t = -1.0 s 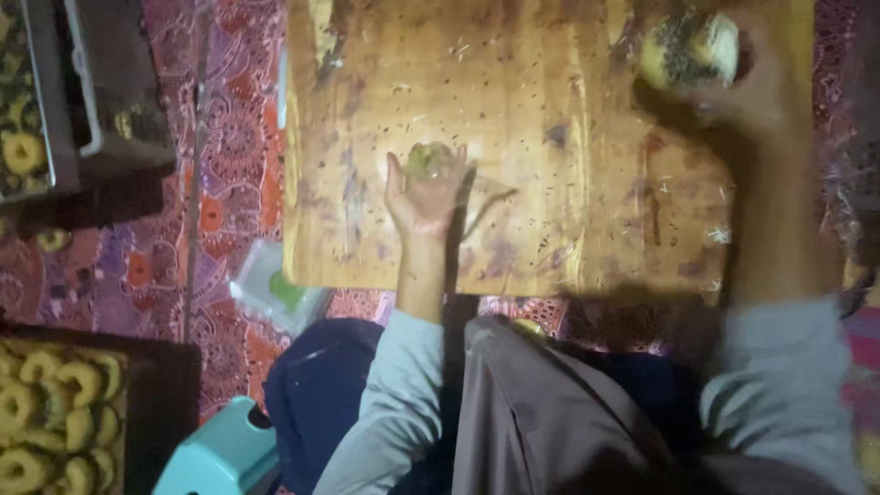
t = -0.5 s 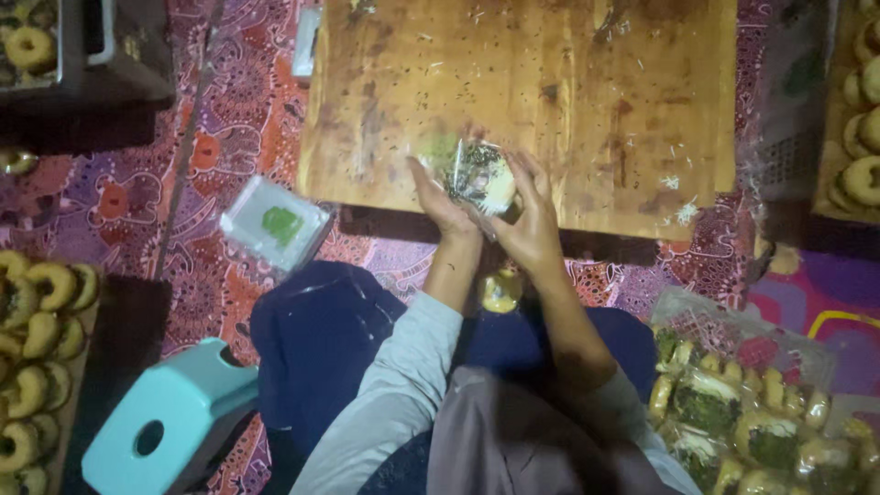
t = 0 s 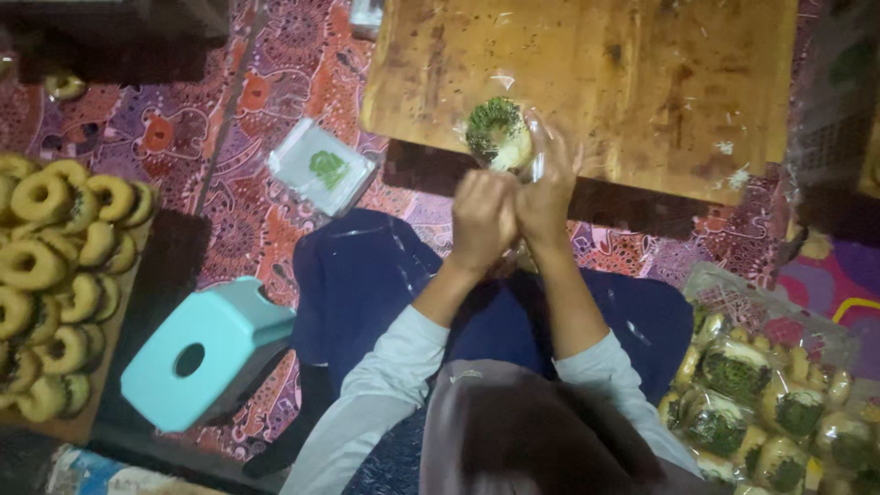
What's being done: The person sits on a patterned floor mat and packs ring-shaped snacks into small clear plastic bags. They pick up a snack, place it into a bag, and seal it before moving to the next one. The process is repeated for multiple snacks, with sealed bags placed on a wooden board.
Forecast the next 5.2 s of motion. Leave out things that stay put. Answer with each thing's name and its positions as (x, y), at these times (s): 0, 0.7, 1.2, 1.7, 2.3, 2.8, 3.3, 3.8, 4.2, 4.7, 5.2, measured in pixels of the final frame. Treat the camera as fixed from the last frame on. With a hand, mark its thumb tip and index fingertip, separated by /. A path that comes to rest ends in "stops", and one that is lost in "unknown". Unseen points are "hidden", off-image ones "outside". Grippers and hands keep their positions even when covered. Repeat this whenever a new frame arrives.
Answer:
ring doughnut with green and white topping: (499, 133) (368, 350) (382, 341) (382, 326) (402, 337) (365, 311) (358, 283) (491, 256) (528, 250) (588, 302) outside
small clear plastic bag: (500, 135) (366, 343) (380, 334) (381, 322) (397, 327) (365, 305) (359, 286) (487, 258) (528, 254) (588, 302) outside
bagged yellow ring doughnut: (549, 263) (549, 263) (549, 263) (549, 263) (549, 263) (549, 263) (549, 263) (549, 263) (567, 268) (598, 276) hidden
left hand: (520, 193)/(517, 179) (341, 316)/(344, 310) (352, 324)/(358, 317) (352, 324)/(356, 316) (353, 306)/(372, 309) (314, 295)/(332, 296) (327, 302)/(333, 317) (453, 255)/(450, 260) (527, 250)/(529, 251) (579, 316)/(610, 284) (680, 339)/(670, 337)
right hand: (505, 170)/(531, 118) (370, 323)/(375, 319) (393, 274)/(380, 251) (384, 278)/(370, 255) (413, 285)/(400, 295) (386, 280)/(376, 267) (392, 280)/(405, 287) (502, 242)/(507, 237) (557, 233)/(560, 236) (624, 287)/(572, 285) outside

